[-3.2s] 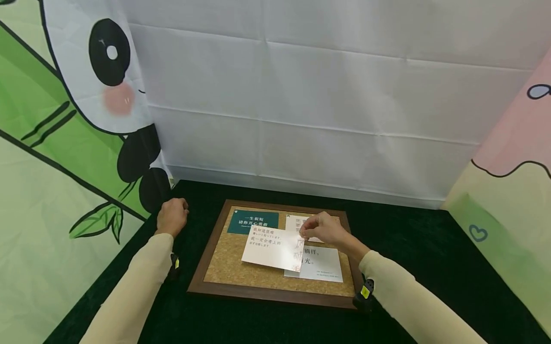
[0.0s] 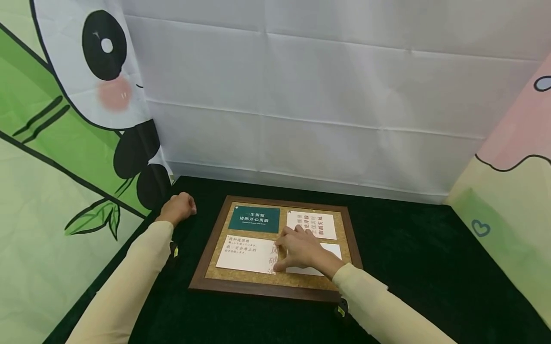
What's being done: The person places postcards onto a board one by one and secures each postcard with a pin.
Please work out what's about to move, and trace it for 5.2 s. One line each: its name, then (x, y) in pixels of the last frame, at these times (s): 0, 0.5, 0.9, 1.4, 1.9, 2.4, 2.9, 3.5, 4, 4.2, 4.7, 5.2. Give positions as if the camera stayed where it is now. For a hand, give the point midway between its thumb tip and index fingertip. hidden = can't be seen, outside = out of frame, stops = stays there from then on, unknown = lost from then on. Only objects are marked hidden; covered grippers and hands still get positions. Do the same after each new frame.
small white push pin: hidden hidden hidden hidden (202, 216) (214, 223) (225, 235) (226, 238) (226, 239) (226, 239) (225, 239) hidden
left hand: (186, 212) (186, 211) (185, 210) (185, 213) (191, 215) (205, 222) (215, 233) stops

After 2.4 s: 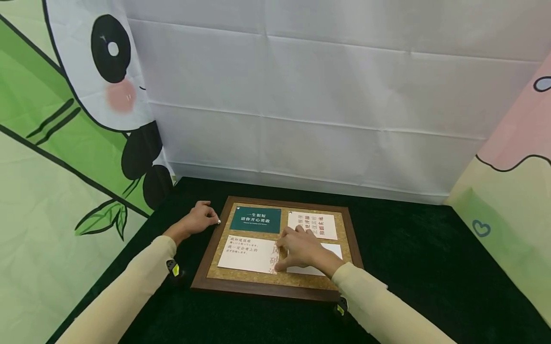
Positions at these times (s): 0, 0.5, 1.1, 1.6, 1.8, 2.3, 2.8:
small white push pin: (219, 222) (230, 233) (231, 236) (231, 237) (232, 237) (231, 237) hidden
left hand: (210, 221) (220, 231) stops

